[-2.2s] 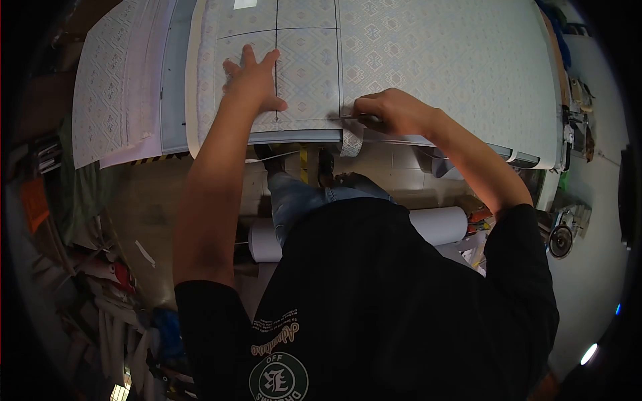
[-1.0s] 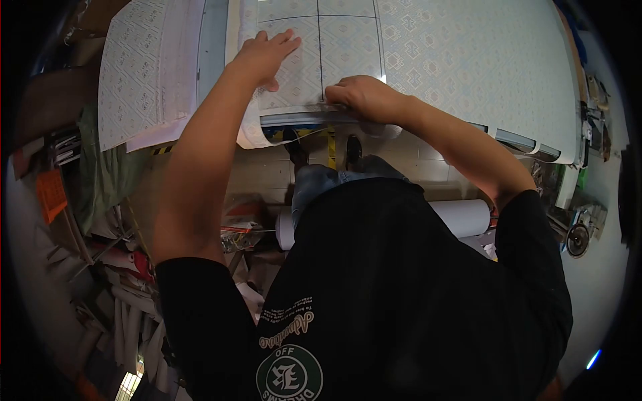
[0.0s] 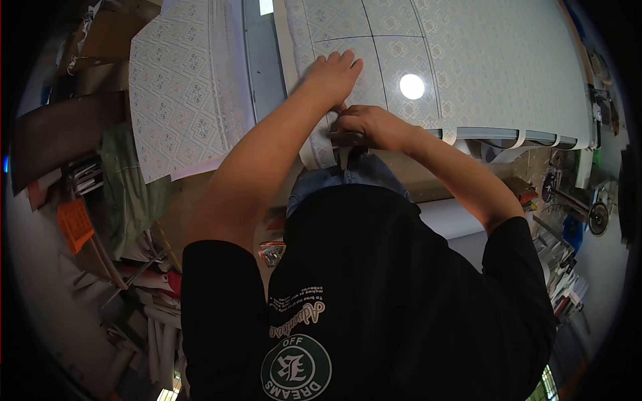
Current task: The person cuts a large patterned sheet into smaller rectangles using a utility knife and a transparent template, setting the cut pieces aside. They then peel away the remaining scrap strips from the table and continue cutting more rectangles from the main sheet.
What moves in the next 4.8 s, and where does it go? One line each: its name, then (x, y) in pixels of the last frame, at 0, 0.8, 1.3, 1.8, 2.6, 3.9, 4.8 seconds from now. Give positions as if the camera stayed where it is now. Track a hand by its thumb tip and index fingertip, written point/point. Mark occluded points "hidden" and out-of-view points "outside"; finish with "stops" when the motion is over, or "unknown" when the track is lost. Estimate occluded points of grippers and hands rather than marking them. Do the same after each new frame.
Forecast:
gray utility knife: (343, 133) (334, 147) (333, 145) (323, 96) hidden hidden (466, 78)
transparent template with black cross lines: (373, 38) (373, 38) (373, 38) (373, 38) (373, 38) (375, 34) (491, 57)
left hand: (336, 107)/(358, 62) (344, 92)/(370, 55) (349, 93)/(371, 55) (346, 90)/(370, 57) (328, 43)/(346, 24) (340, 43)/(344, 18) (450, 108)/(447, 79)
right hand: (349, 140)/(343, 132) (331, 147)/(336, 141) (329, 147)/(337, 143) (320, 94)/(329, 89) (290, 21)/outside (324, 81)/(317, 70) (460, 80)/(460, 66)

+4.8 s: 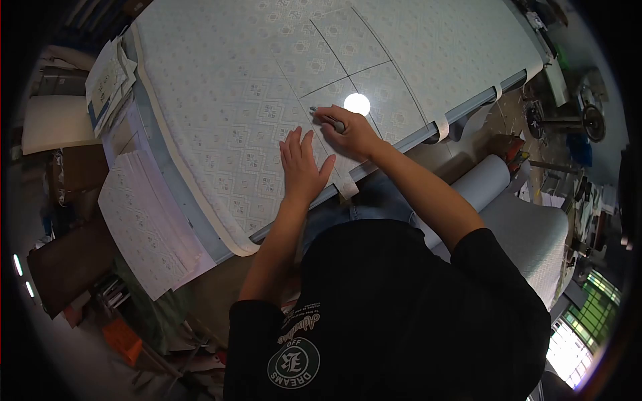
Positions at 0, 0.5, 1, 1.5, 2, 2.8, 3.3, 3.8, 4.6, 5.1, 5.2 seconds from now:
gray utility knife: (330, 121) (400, 107) (412, 99) (416, 103) stops
left hand: (332, 160)/(313, 136) (362, 168)/(328, 136) (362, 160)/(326, 133) (364, 156)/(330, 132) stops
right hand: (324, 128)/(318, 113) (395, 122)/(391, 101) (407, 129)/(402, 86) (404, 130)/(407, 89) (403, 130)/(407, 97) (404, 130)/(407, 90) (404, 130)/(407, 90) (404, 131)/(409, 93) stops

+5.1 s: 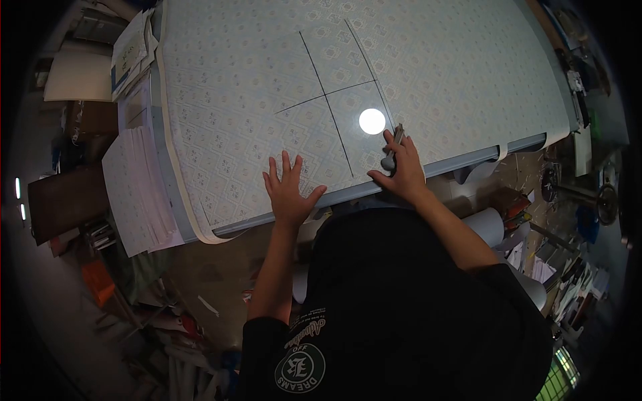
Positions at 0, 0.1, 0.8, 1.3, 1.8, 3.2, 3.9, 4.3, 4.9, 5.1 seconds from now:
gray utility knife: (393, 148) (393, 149) (399, 148) (438, 144) (431, 153) (396, 107) (356, 21) (356, 20) (352, 11) (300, 27)
right hand: (373, 174)/(388, 143) (373, 174)/(387, 141) (377, 166)/(393, 132) (421, 145)/(430, 139) (425, 155)/(431, 146) (391, 108)/(398, 102) (352, 24)/(358, 18) (350, 22)/(357, 17) (353, 13)/(351, 9) (306, 26)/(305, 21)

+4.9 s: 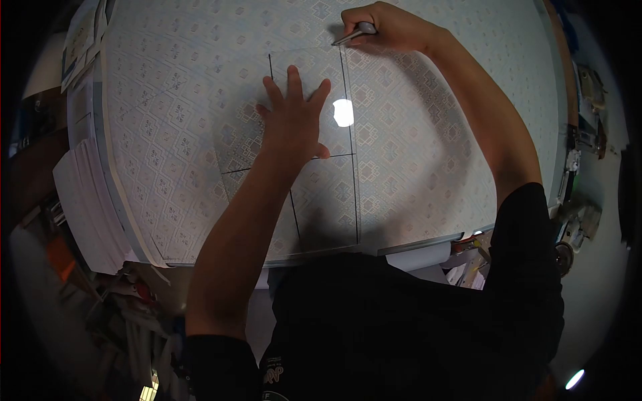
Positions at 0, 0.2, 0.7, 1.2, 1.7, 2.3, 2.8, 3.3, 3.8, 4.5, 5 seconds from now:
gray utility knife: (355, 33) (275, 39) (213, 55) (368, 192) (373, 259) (373, 254) (307, 259) (264, 268) (258, 267) (256, 275) (250, 273)
left hand: (320, 150)/(325, 83) (320, 150)/(325, 82) (320, 150)/(322, 89) (303, 222)/(294, 191) (295, 237)/(291, 193) (293, 236)/(292, 190) (289, 229)/(283, 188) (255, 225)/(271, 190) (260, 230)/(272, 191) (263, 221)/(274, 189) (261, 223)/(278, 183)
right hand: (356, 37)/(356, 29) (283, 39)/(284, 31) (211, 69)/(208, 60) (364, 200)/(364, 193) (373, 264)/(373, 260) (376, 255)/(378, 251) (309, 259)/(308, 257) (268, 266)/(265, 266) (265, 268)/(257, 266) (254, 276)/(256, 272) (247, 274)/(253, 273)

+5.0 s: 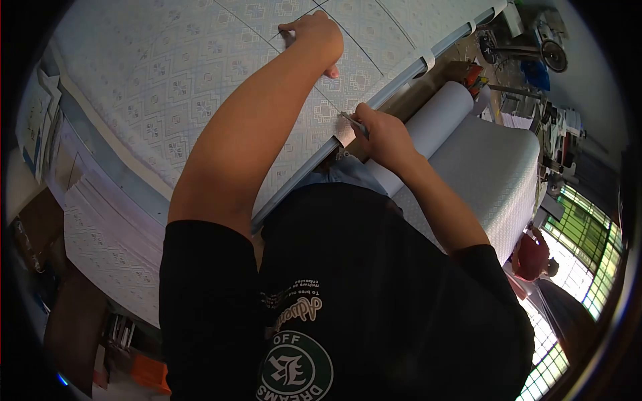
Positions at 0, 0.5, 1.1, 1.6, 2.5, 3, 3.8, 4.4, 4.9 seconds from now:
gray utility knife: (355, 123) (315, 83) (252, 26) outside (348, 24) outside outside (454, 2) (451, 4)
transparent template with black cross lines: (326, 14) (326, 14) (326, 14) (326, 14) (352, 10) outside stops
left hand: (329, 73)/(319, 33) (316, 60)/(312, 34) (255, 9)/outside outside (231, 42)/(208, 28) (347, 68)/(317, 46) (426, 46)/(409, 17) (425, 41)/(407, 15) (427, 39)/(406, 15)
right hand: (353, 129)/(359, 121) (312, 86)/(318, 79) (253, 26)/(256, 22) (214, 2)/outside (342, 29)/(339, 15) outside outside (452, 18)/outside (450, 25)/outside

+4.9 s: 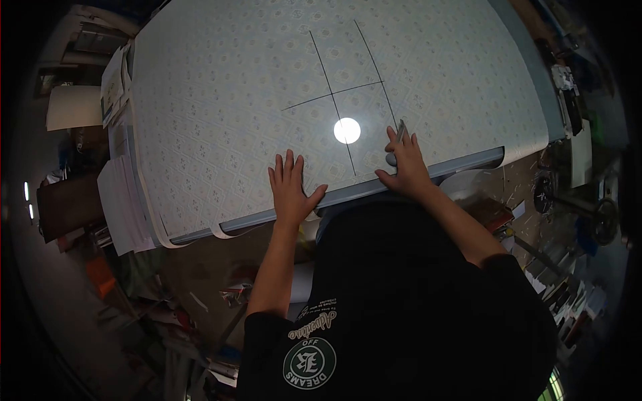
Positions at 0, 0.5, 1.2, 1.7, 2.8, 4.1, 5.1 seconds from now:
right hand: (379, 173)/(388, 136) (372, 174)/(386, 146) (372, 173)/(386, 149) (374, 172)/(387, 130) (376, 171)/(386, 135) (375, 172)/(389, 147) (377, 168)/(390, 138)

